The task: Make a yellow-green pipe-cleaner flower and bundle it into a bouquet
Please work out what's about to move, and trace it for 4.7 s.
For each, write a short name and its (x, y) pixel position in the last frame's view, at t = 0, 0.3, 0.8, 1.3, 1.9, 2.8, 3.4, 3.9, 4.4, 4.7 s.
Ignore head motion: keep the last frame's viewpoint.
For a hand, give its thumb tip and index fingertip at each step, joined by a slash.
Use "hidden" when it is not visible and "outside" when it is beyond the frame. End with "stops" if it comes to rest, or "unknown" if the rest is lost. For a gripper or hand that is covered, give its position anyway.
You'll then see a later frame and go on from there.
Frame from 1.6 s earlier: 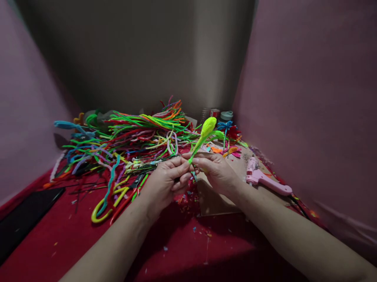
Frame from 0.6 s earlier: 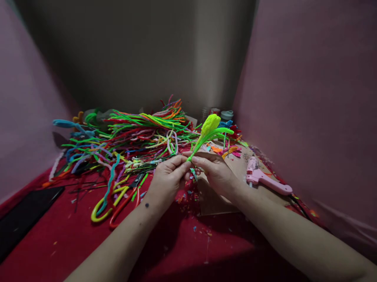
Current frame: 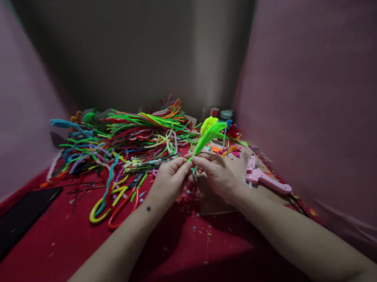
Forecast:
yellow-green pipe-cleaner flower: (203, 140) (203, 144) (201, 141) (201, 141) (200, 141) (203, 140) (201, 140) (200, 137) (201, 136) (195, 134)
left hand: (195, 164)/(196, 171) (190, 165)/(194, 166) (191, 163)/(190, 168) (193, 163)/(195, 169) (194, 163)/(193, 172) (196, 164)/(199, 168) (190, 164)/(192, 173) (194, 162)/(193, 168) (192, 161)/(192, 166) (186, 159)/(185, 163)
right hand: (193, 159)/(185, 158) (191, 160)/(187, 163) (192, 157)/(185, 157) (191, 158)/(185, 157) (191, 160)/(182, 156) (193, 161)/(187, 155) (192, 158)/(184, 155) (192, 159)/(183, 154) (192, 156)/(189, 164) (186, 152)/(184, 163)

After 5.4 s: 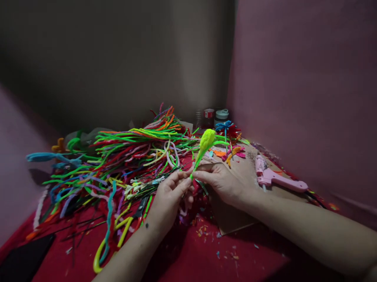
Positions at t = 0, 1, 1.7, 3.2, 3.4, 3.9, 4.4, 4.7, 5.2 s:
yellow-green pipe-cleaner flower: (201, 153) (202, 158) (200, 157) (199, 158) (199, 157) (197, 156) (195, 159) (196, 158) (203, 159)
left hand: (195, 179)/(194, 175) (187, 185)/(191, 185) (189, 183)/(190, 189) (198, 185)/(195, 194) (196, 182)/(195, 189) (195, 185)/(198, 196) (202, 187)/(200, 200) (202, 187)/(200, 194) (192, 185)/(188, 178)
right hand: (190, 172)/(197, 186) (189, 180)/(189, 192) (192, 182)/(186, 187) (194, 182)/(188, 193) (194, 181)/(188, 191) (194, 182)/(199, 195) (191, 183)/(185, 188) (192, 182)/(186, 188) (193, 179)/(194, 190)

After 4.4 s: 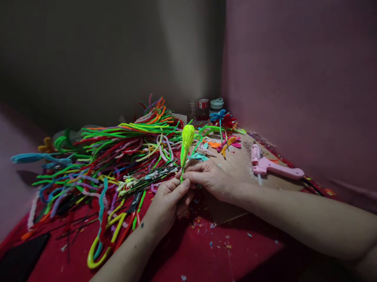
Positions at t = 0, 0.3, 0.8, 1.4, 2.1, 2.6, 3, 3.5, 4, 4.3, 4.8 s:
yellow-green pipe-cleaner flower: (185, 151) (186, 151) (194, 151) (192, 149) stops
left hand: (193, 180)/(191, 193) (193, 180)/(191, 188) (184, 179)/(180, 171) (180, 178)/(183, 183) (183, 175)/(184, 187) (185, 184)/(186, 183) (185, 177)/(186, 184) (179, 177)/(183, 186) (184, 182)/(184, 176) (180, 181)/(184, 180) (184, 176)/(184, 184)
right hand: (180, 177)/(175, 182) (182, 176)/(177, 182) (183, 172)/(184, 184) (182, 172)/(181, 184) (183, 170)/(176, 179) (180, 173)/(178, 182) (182, 176)/(178, 186) (182, 176)/(183, 189) (182, 170)/(176, 178) (182, 174)/(174, 182) (184, 174)/(181, 189)

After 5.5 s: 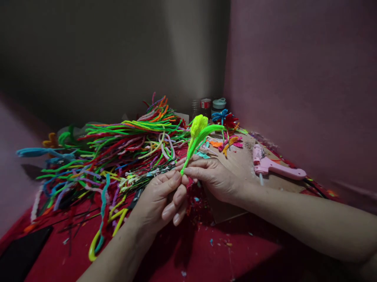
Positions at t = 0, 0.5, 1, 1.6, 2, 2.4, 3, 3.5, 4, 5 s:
yellow-green pipe-cleaner flower: (193, 144) (194, 146) (197, 149) (192, 144) (191, 143) (191, 144) (193, 144) (194, 142) (196, 141) (185, 149)
left hand: (185, 173)/(189, 183) (195, 179)/(196, 173) (186, 183)/(190, 181) (187, 172)/(186, 181) (183, 174)/(185, 182) (187, 175)/(192, 184) (185, 181)/(187, 179) (188, 174)/(188, 179) (186, 173)/(185, 174) (185, 176)/(180, 165)
right hand: (185, 170)/(182, 180) (185, 167)/(180, 176) (183, 171)/(180, 180) (183, 171)/(179, 175) (184, 173)/(181, 173) (184, 173)/(190, 178) (186, 169)/(184, 173) (187, 170)/(182, 173) (185, 169)/(190, 180) (182, 178)/(187, 188)

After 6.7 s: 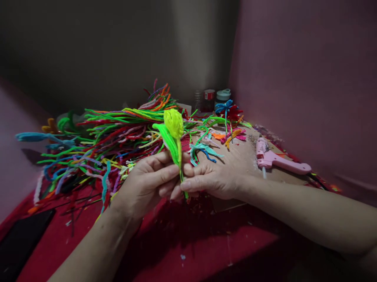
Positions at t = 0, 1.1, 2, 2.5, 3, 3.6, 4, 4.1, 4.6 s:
yellow-green pipe-cleaner flower: (177, 146) (172, 148) (165, 144) (166, 144) (175, 142) (172, 146) (170, 144) (165, 142) (169, 143)
left hand: (185, 168)/(188, 163) (184, 172)/(187, 170) (186, 165)/(182, 171) (185, 168)/(186, 165) (185, 164)/(183, 158) (190, 173)/(188, 170) (187, 173)/(187, 168) (185, 170)/(186, 159) (187, 168)/(185, 169)
right hand: (180, 188)/(180, 204) (182, 189)/(183, 204) (185, 174)/(191, 184) (184, 181)/(189, 192) (183, 177)/(187, 188) (177, 187)/(189, 194) (183, 188)/(189, 199) (182, 184)/(187, 196) (180, 178)/(185, 189)

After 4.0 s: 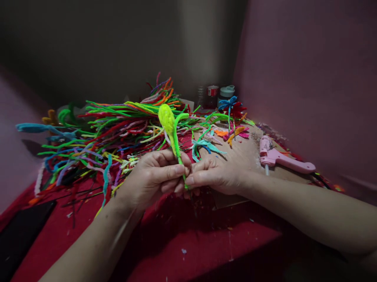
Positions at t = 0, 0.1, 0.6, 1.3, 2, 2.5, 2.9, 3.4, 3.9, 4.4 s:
left hand: (190, 167)/(191, 162) (189, 164)/(190, 154) (190, 162)/(188, 163) (188, 161)/(183, 157) (190, 163)/(186, 167) (190, 160)/(186, 150) (190, 162)/(188, 164) (184, 167)/(190, 159) (188, 160)/(188, 155) (190, 169)/(188, 166)
right hand: (186, 183)/(191, 194) (185, 179)/(190, 191) (182, 172)/(187, 184) (188, 169)/(186, 179) (190, 172)/(196, 181) (189, 172)/(193, 183) (185, 169)/(190, 184) (184, 181)/(189, 196) (187, 174)/(190, 185) (185, 181)/(190, 191)

